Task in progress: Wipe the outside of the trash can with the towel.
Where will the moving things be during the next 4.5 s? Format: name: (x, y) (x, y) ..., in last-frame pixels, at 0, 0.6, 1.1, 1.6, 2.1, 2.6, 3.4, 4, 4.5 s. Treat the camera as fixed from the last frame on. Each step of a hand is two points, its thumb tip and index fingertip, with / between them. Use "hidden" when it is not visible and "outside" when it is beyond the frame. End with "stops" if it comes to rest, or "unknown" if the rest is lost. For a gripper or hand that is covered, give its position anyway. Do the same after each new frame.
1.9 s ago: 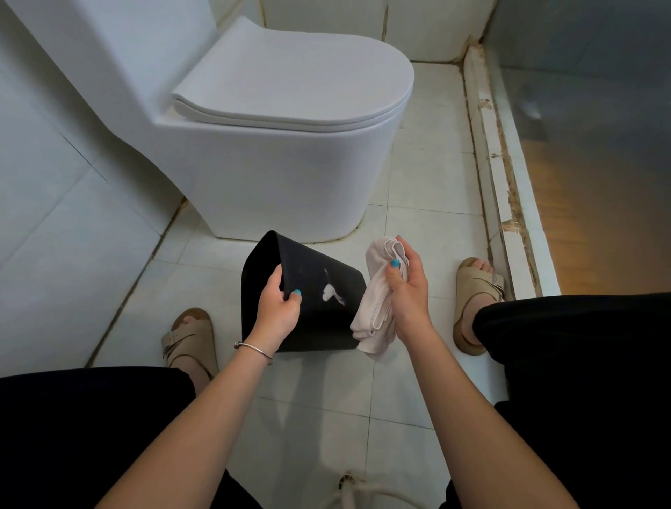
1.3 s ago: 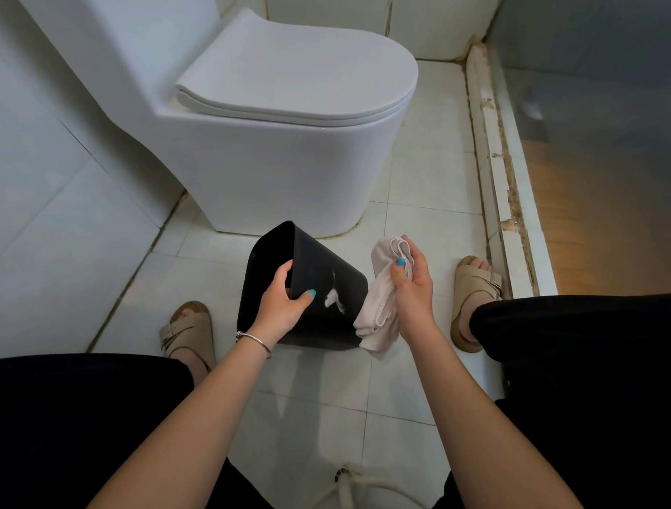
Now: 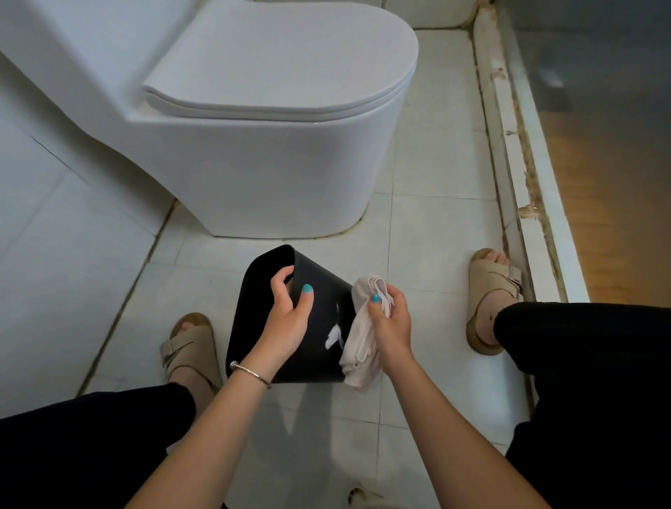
white towel: (364, 331) (352, 337) (353, 328) (316, 321) (311, 323) (347, 319) (304, 296) (311, 298) (357, 308)
left hand: (307, 284)/(292, 262) (299, 279)/(294, 255) (286, 280)/(283, 256) (287, 277)/(292, 256) (277, 274)/(279, 254) (281, 280)/(278, 258) (286, 277)/(290, 263) (280, 281)/(278, 260) (287, 282)/(283, 256)
right hand: (375, 297)/(380, 283) (348, 314)/(365, 293) (350, 306)/(360, 288) (300, 301)/(304, 276) (290, 306)/(304, 273) (336, 296)/(354, 277) (286, 273)/(286, 250) (298, 273)/(308, 251) (348, 277)/(346, 287)

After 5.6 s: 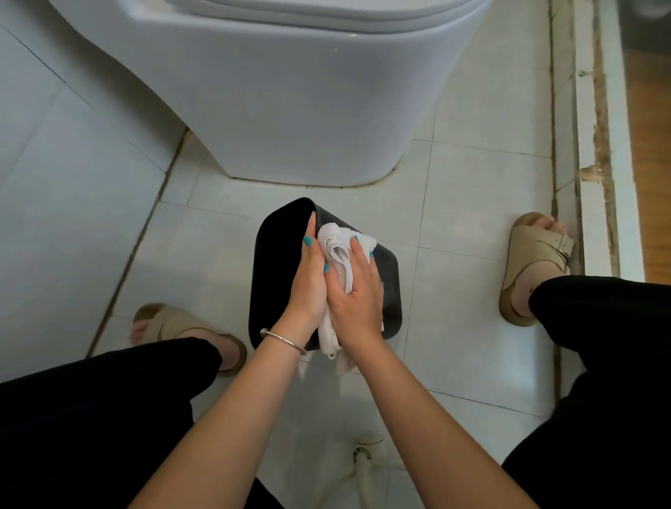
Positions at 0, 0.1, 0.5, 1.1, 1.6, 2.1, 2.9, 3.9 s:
white towel: (344, 289) (346, 289) (380, 296) (375, 293) (342, 300) (335, 299) (382, 287) (330, 261)
left hand: (312, 231)/(314, 208) (308, 234)/(307, 212) (310, 237)/(308, 216) (306, 238)/(304, 218) (305, 242)/(342, 254) (294, 243)/(329, 257) (301, 238)/(300, 238) (309, 233)/(332, 234)
right hand: (332, 264)/(351, 234) (333, 268)/(351, 237) (371, 273)/(391, 253) (361, 273)/(377, 249) (320, 282)/(329, 247) (309, 277)/(327, 249) (377, 254)/(384, 256) (302, 229)/(325, 200)

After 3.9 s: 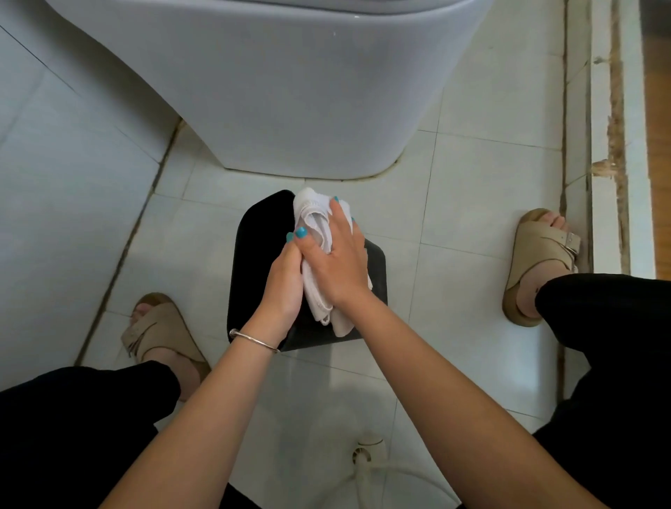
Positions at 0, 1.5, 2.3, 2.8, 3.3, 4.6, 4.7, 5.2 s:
black plastic trash can: (304, 276) (304, 278) (312, 281) (314, 281) (312, 281) (309, 282) (308, 286) (314, 285)
white towel: (327, 261) (366, 266) (341, 280) (342, 280) (377, 276) (355, 298) (362, 296) (371, 297)
left hand: (305, 232)/(329, 233) (282, 235)/(286, 231) (287, 238)/(328, 246) (287, 236)/(329, 241) (305, 236)/(303, 232) (325, 313)/(300, 247) (326, 329)/(302, 249) (330, 341)/(299, 262)
right hand: (297, 228)/(322, 196) (352, 218)/(351, 203) (312, 277)/(320, 231) (315, 273)/(319, 231) (369, 243)/(382, 219) (336, 279)/(350, 244) (348, 275)/(364, 243) (362, 266)/(380, 239)

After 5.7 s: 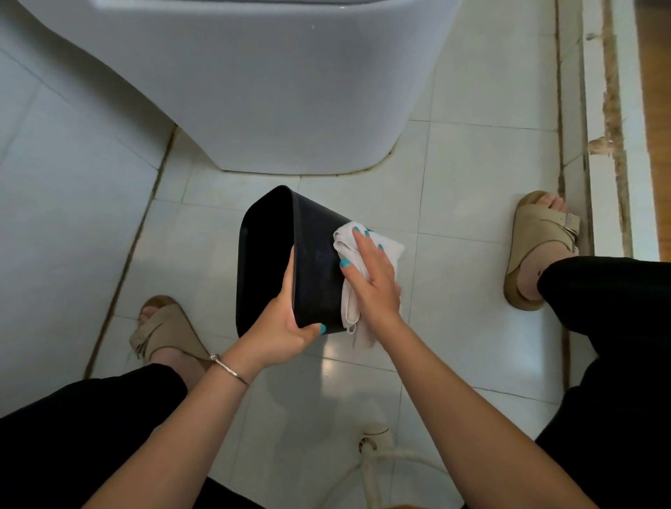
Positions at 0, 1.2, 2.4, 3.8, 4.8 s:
black plastic trash can: (304, 267) (305, 261) (310, 257) (307, 264) (298, 294)
white towel: (364, 279) (380, 270) (361, 247) (370, 256) (367, 303)
left hand: (323, 324)/(295, 245) (325, 316)/(286, 246) (340, 312)/(310, 237) (302, 221)/(310, 201) (340, 251)/(319, 182)
right hand: (346, 259)/(353, 228) (373, 243)/(375, 222) (350, 216)/(347, 190) (360, 224)/(362, 201) (368, 271)/(374, 249)

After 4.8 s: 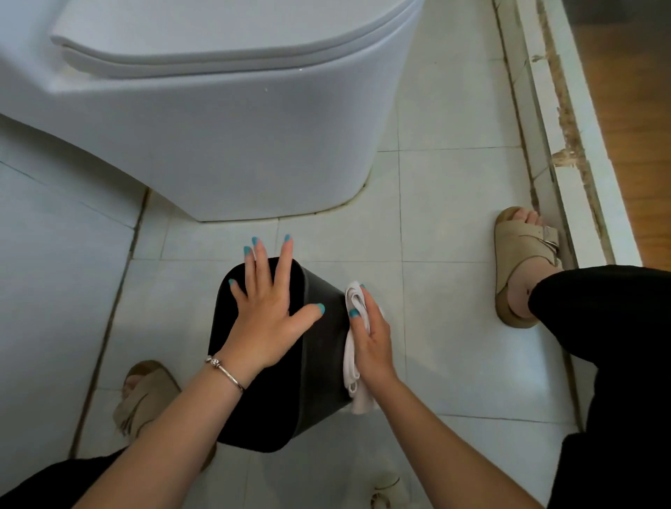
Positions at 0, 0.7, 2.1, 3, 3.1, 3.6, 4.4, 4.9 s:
black plastic trash can: (283, 352) (266, 384) (274, 355) (273, 348) (277, 348) (281, 345) (273, 340) (273, 338)
white towel: (358, 346) (341, 346) (352, 326) (334, 326) (317, 327) (294, 338) (355, 315) (359, 331)
left hand: (319, 303)/(290, 236) (265, 324)/(232, 288) (276, 323)/(231, 282) (299, 403)/(242, 339) (303, 403)/(246, 338) (317, 396)/(258, 323) (295, 399)/(243, 334) (301, 393)/(249, 326)
right hand: (354, 313)/(358, 288) (331, 313)/(332, 290) (341, 292)/(338, 267) (315, 303)/(308, 274) (293, 309)/(283, 277) (271, 328)/(257, 288) (348, 288)/(341, 262) (351, 308)/(348, 279)

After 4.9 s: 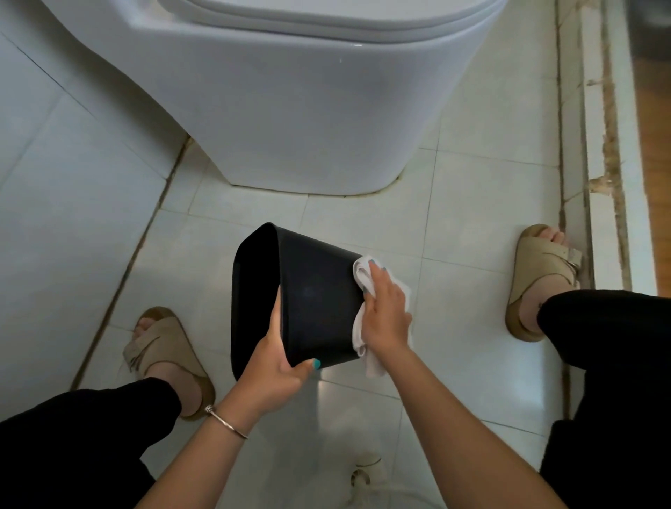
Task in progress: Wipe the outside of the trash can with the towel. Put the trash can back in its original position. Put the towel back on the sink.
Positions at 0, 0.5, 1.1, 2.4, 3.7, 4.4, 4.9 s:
black plastic trash can: (300, 300) (305, 302) (317, 271) (306, 208) (294, 250) stops
white towel: (375, 313) (378, 342) (409, 327) (395, 309) (411, 246) (430, 195) (383, 149)
left hand: (316, 357)/(281, 284) (325, 353)/(283, 278) (317, 317)/(318, 235) (250, 231)/(284, 202) (339, 169)/(361, 47) (394, 86)/(374, 45) (396, 35)/outside
right hand: (372, 289)/(373, 262) (372, 310)/(368, 281) (410, 285)/(410, 255) (397, 270)/(395, 238) (412, 183)/(405, 118) (435, 114)/(412, 16) (400, 50)/(420, 2)

